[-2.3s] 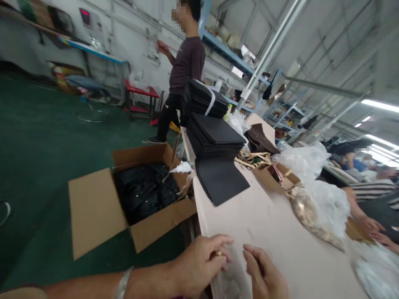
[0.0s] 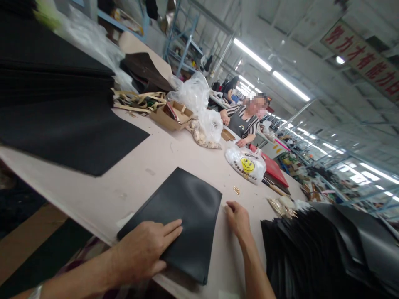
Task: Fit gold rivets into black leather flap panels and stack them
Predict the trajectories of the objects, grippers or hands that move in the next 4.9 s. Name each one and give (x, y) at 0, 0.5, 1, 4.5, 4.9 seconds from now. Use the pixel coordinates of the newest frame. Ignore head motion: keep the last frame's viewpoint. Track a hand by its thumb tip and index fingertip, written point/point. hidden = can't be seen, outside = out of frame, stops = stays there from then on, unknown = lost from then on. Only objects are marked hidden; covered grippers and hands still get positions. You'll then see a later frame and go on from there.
gold rivet: hidden hidden hidden (172, 250) (149, 236)
left hand: (155, 256)/(183, 230) (165, 272)/(180, 234) (173, 277)/(178, 237) (172, 254)/(183, 226) (148, 242)/(158, 215)
right hand: (227, 207)/(224, 205) (240, 195)/(239, 196) (228, 197)/(227, 199) unknown

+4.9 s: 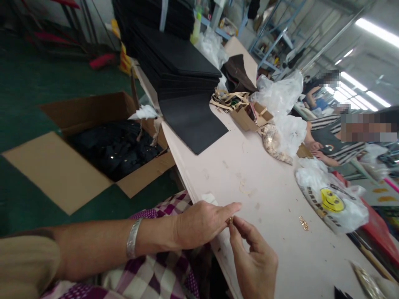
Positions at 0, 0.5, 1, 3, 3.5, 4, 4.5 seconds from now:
black leather flap panel: (195, 123) (195, 123) (195, 123) (240, 214) (238, 220) (243, 223) (242, 221)
left hand: (228, 224)/(240, 206) (216, 207)/(226, 198) (182, 160)/(185, 159) (221, 224)/(247, 220) (216, 232)/(242, 225) (225, 247)/(240, 225) (227, 249)/(231, 230)
right hand: (234, 227)/(234, 221) (220, 206)/(220, 202) (203, 151)/(201, 151) (278, 228)/(271, 225) (309, 228)/(304, 226) (305, 224)/(303, 227) (241, 220)/(239, 222)

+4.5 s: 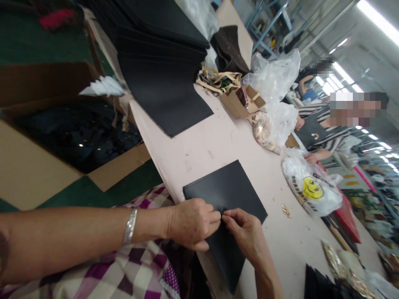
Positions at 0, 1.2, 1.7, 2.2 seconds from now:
black leather flap panel: (226, 216) (224, 213) (222, 207) (223, 217)
right hand: (224, 215)/(222, 217) (224, 213)/(224, 219) (223, 213)/(225, 214) (266, 219)/(275, 213)

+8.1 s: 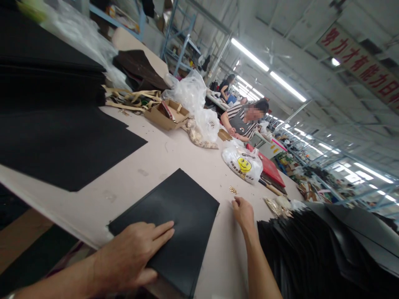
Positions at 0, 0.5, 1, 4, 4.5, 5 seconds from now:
gold rivet: hidden hidden hidden (158, 259) (141, 239) (163, 209)
left hand: (145, 265)/(175, 234) (151, 282)/(173, 237) (162, 285)/(168, 242) (159, 266)/(173, 233) (143, 236)/(157, 223) (162, 203)/(168, 197)
right hand: (234, 202)/(232, 198) (237, 193)/(236, 194) (201, 207)/(202, 209) (207, 275)/(211, 253) (141, 249)/(138, 236) (162, 217)/(167, 211)

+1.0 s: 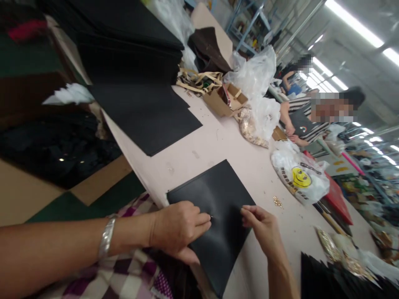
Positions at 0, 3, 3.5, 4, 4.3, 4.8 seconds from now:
gold rivet: hidden (211, 252) (195, 220) (213, 196) (216, 200) (195, 206)
left hand: (200, 266)/(209, 228) (215, 264)/(224, 229) (199, 220)/(209, 210) (214, 191)/(218, 186) (213, 200)/(221, 196) (190, 208)/(192, 218)
right hand: (245, 208)/(243, 209) outside/(264, 277) (194, 230)/(193, 217) (213, 205)/(215, 199) (215, 209)/(216, 201) (193, 210)/(196, 204)

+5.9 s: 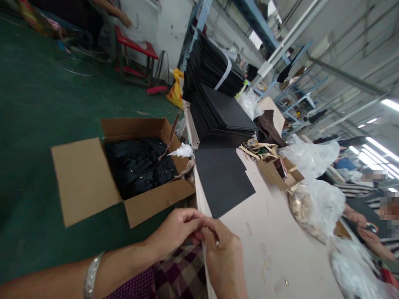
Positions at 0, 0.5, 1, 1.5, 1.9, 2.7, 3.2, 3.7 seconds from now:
black leather flap panel: (223, 180) (218, 203) (215, 260) (213, 261) (213, 253) outside outside outside
gold rivet: hidden hidden (214, 245) (208, 246) (224, 251) hidden hidden hidden
left hand: (208, 220)/(208, 225) (198, 202)/(196, 205) (201, 244)/(202, 243) (204, 249)/(205, 250) (215, 247)/(216, 241) outside outside outside
right hand: (211, 226)/(200, 221) (220, 219)/(216, 220) (214, 243)/(213, 243) (210, 247)/(209, 249) (242, 252)/(241, 253) unknown

